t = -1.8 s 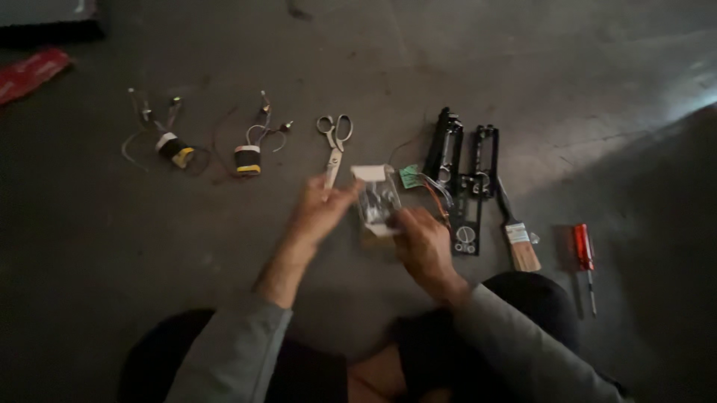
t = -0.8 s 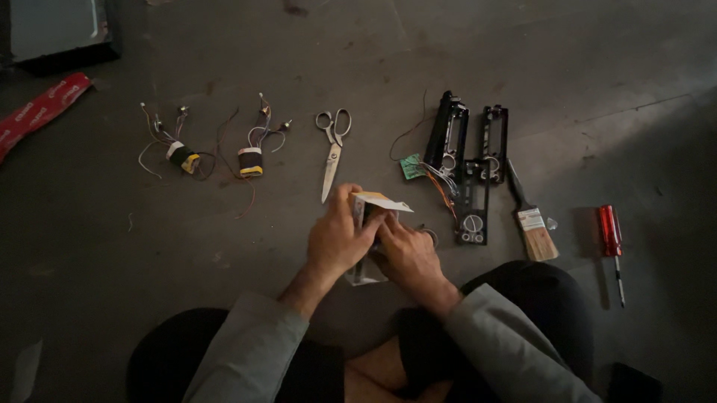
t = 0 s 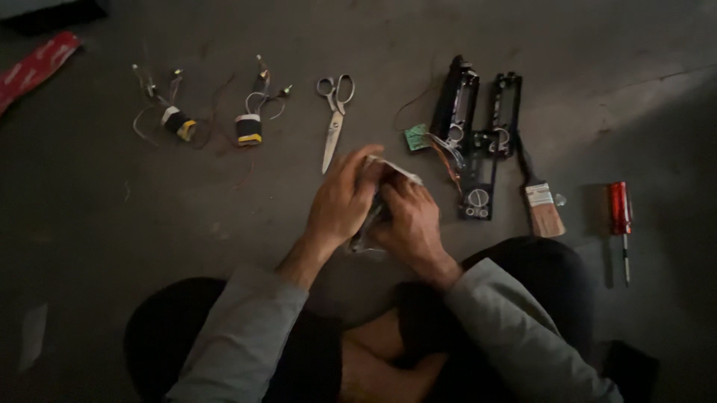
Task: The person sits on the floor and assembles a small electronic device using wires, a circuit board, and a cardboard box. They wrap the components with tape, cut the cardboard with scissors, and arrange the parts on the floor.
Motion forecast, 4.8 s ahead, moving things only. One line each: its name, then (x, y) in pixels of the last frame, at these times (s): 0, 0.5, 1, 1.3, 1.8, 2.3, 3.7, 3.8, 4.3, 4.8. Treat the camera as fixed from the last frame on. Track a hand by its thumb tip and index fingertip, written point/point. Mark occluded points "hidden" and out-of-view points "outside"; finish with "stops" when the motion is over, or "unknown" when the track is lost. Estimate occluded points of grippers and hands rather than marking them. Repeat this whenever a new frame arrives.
yellow and white cardboard box: (375, 196) (344, 183) (302, 151) (316, 174) (311, 213) (338, 176) (409, 207) (421, 228) (382, 190) (374, 185)
black device in clear plastic wrap: (372, 218) (401, 200) outside (709, 339) (674, 319) stops
left hand: (380, 167)/(378, 148) (319, 136)/(318, 110) (260, 119)/(288, 102) (293, 150)/(299, 130) (298, 170)/(330, 154) (325, 152)/(321, 151) (391, 224)/(404, 207) (398, 245)/(413, 214) (376, 197)/(386, 185) (369, 197)/(378, 165)
right hand: (377, 216)/(378, 181) (400, 222)/(403, 181) outside (713, 334)/outside (384, 236)/(387, 190) (364, 212)/(370, 174) (411, 170)/(383, 166) (412, 186)/(385, 180) (407, 173)/(399, 156) (381, 215)/(409, 142)

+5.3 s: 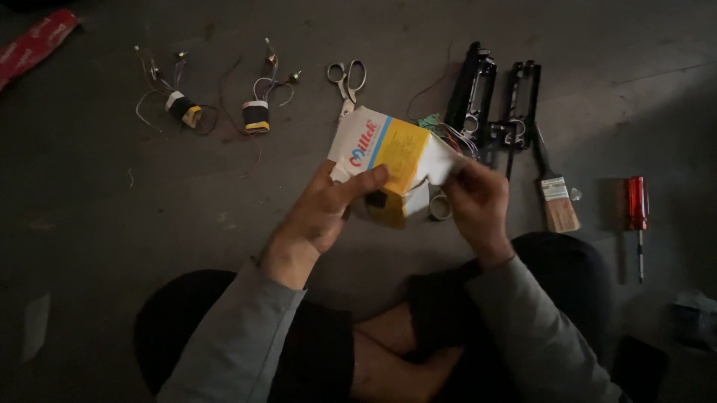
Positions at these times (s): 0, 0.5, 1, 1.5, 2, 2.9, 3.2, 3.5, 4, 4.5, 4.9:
yellow and white cardboard box: (390, 163) (401, 184) (388, 159) (388, 162) (379, 166) (423, 216) (439, 209) (432, 208) (428, 217) (426, 212) (416, 210)
left hand: (375, 174)/(386, 155) (381, 173)/(407, 169) (315, 127)/(365, 116) (303, 129)/(354, 140) (293, 150)/(344, 165) (448, 275)/(435, 262) (466, 250)/(445, 210) (417, 170)/(422, 142) (424, 175)/(424, 173) (424, 165)/(420, 169) (409, 153)/(403, 159)
right hand: (441, 174)/(436, 159) (429, 170)/(420, 153) (430, 184)/(422, 182) (434, 185)/(424, 182) (425, 199)/(415, 176) (444, 202)/(431, 182) (438, 188)/(434, 171) (449, 181)/(440, 155) (432, 185)/(432, 174) (436, 180)/(435, 170) (430, 183)/(427, 173)

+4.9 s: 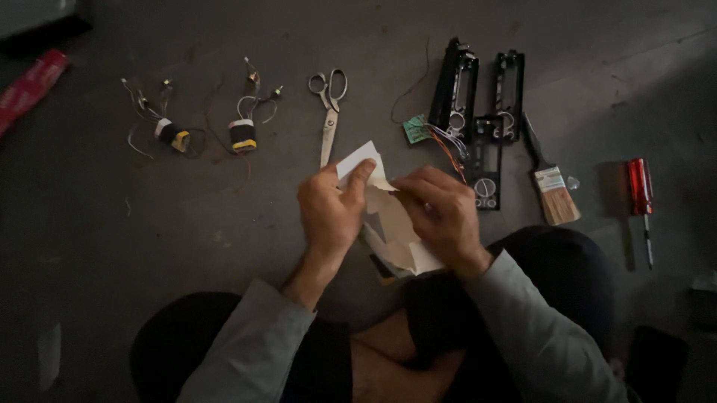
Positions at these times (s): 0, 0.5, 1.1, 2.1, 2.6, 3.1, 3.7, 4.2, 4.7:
yellow and white cardboard box: (388, 218) (392, 228) (398, 206) (291, 130) (382, 168) (347, 177) (312, 186) (201, 175) (260, 193)
left hand: (373, 161)/(372, 167) (379, 183)/(377, 173) (341, 161)/(336, 153) (143, 134)/(162, 122) (384, 135)/(366, 129) (460, 204)/(436, 199) (352, 144)/(337, 151) (211, 119)/(223, 130) (165, 127)/(204, 122)
right hand: (400, 190)/(396, 179) (398, 192)/(397, 183) (456, 154)/(458, 149) (476, 136)/(461, 136) (430, 177)/(427, 182) (413, 234)/(400, 231) (369, 200)/(370, 200) (368, 185)/(364, 186) (330, 234)/(313, 197)

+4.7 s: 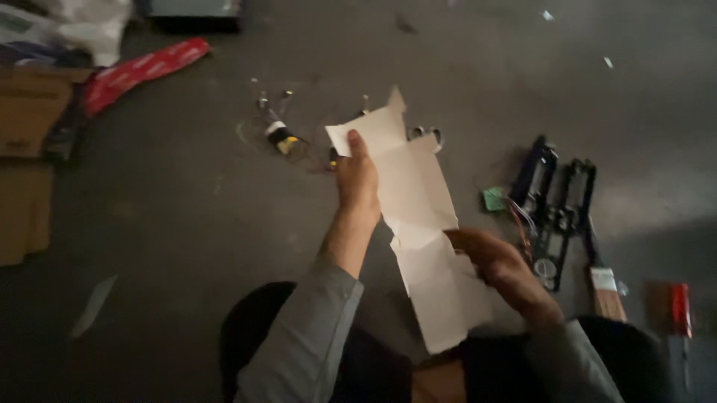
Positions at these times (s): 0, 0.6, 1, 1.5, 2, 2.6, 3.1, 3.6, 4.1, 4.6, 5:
yellow and white cardboard box: (412, 213) (459, 198) (478, 197) (476, 194) (456, 186) (463, 178) (400, 132) (397, 112) (379, 120) (342, 126) (373, 119)
small torn cardboard piece: hidden hidden hidden hidden hidden hidden (442, 300) (637, 256) (633, 237) stops
left hand: (353, 135)/(368, 140) (494, 216)/(478, 202) (511, 227)/(494, 218) (514, 229)/(500, 220) (507, 223)/(492, 217) (502, 214)/(491, 210) (456, 162)/(447, 164) (415, 138)/(420, 146) (388, 147)/(374, 134) (345, 138)/(346, 125) (371, 152)/(369, 134)
right hand: (485, 265)/(457, 230) (510, 242)/(501, 231) (528, 256)/(516, 233) (511, 247)/(509, 246) (498, 244)/(501, 240) (506, 249)/(510, 235) (503, 281)/(500, 276) outside (684, 251)/(669, 251) (528, 226)/(534, 216) (514, 209)/(510, 183)

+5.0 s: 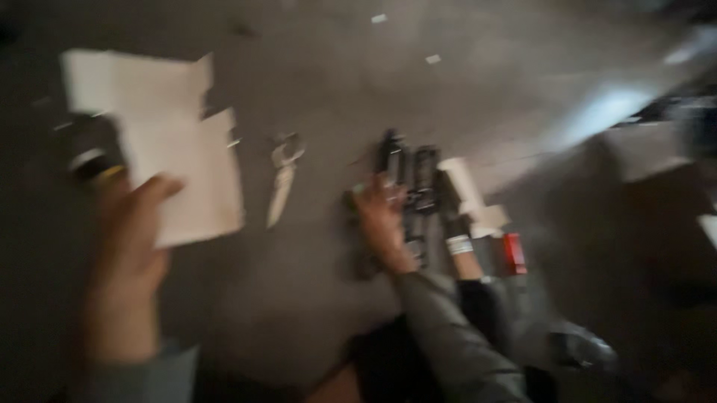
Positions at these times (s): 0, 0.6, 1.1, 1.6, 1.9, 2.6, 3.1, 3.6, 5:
yellow and white cardboard box: (166, 143) (238, 140) (211, 117) (119, 95) (168, 110) (124, 91) (121, 72) (158, 76) (277, 144)
metal scissors: (283, 175) (283, 175) (283, 175) (283, 175) (283, 175) (280, 194) (260, 205) (271, 261) (319, 232)
left hand: (171, 182)/(169, 161) (227, 160)/(223, 166) (211, 137)/(210, 140) (156, 128)/(125, 118) (188, 147)/(177, 142) (154, 130)/(147, 136) (153, 121)/(152, 131) (167, 150)/(173, 151) (278, 185)/(278, 180)
right hand: (366, 205)/(357, 181) (343, 203)/(336, 182) (342, 208)/(337, 188) (301, 181)/(295, 169) (267, 144)/(238, 128) (301, 179)/(290, 173) (273, 217)/(268, 203) (258, 286)/(259, 292) (312, 276)/(309, 275)

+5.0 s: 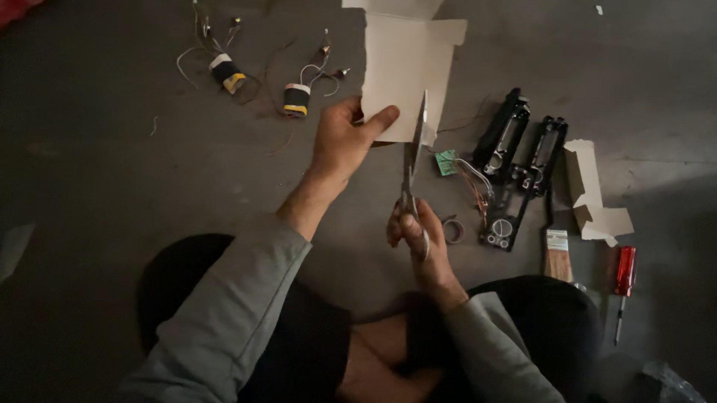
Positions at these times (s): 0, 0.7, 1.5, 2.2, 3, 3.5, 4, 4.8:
yellow and white cardboard box: (406, 65) (408, 71) (418, 81) (435, 89) (386, 99) (366, 104) (391, 130) (405, 149)
metal scissors: (413, 179) (417, 174) (427, 170) (440, 169) (411, 181) (401, 188) (416, 181) (434, 164)
left hand: (394, 111)/(393, 107) (395, 112)/(396, 111) (402, 127)/(404, 126) (416, 146)/(419, 144) (380, 98)/(372, 109) (367, 75)/(367, 73) (394, 97)/(398, 89) (411, 116)/(418, 116)
right hand: (404, 217)/(398, 216) (396, 211)/(402, 221) (403, 206)/(412, 215) (409, 201)/(417, 208) (392, 214)/(400, 224) (381, 221)/(392, 231) (392, 218)/(391, 215) (405, 214)/(398, 213)

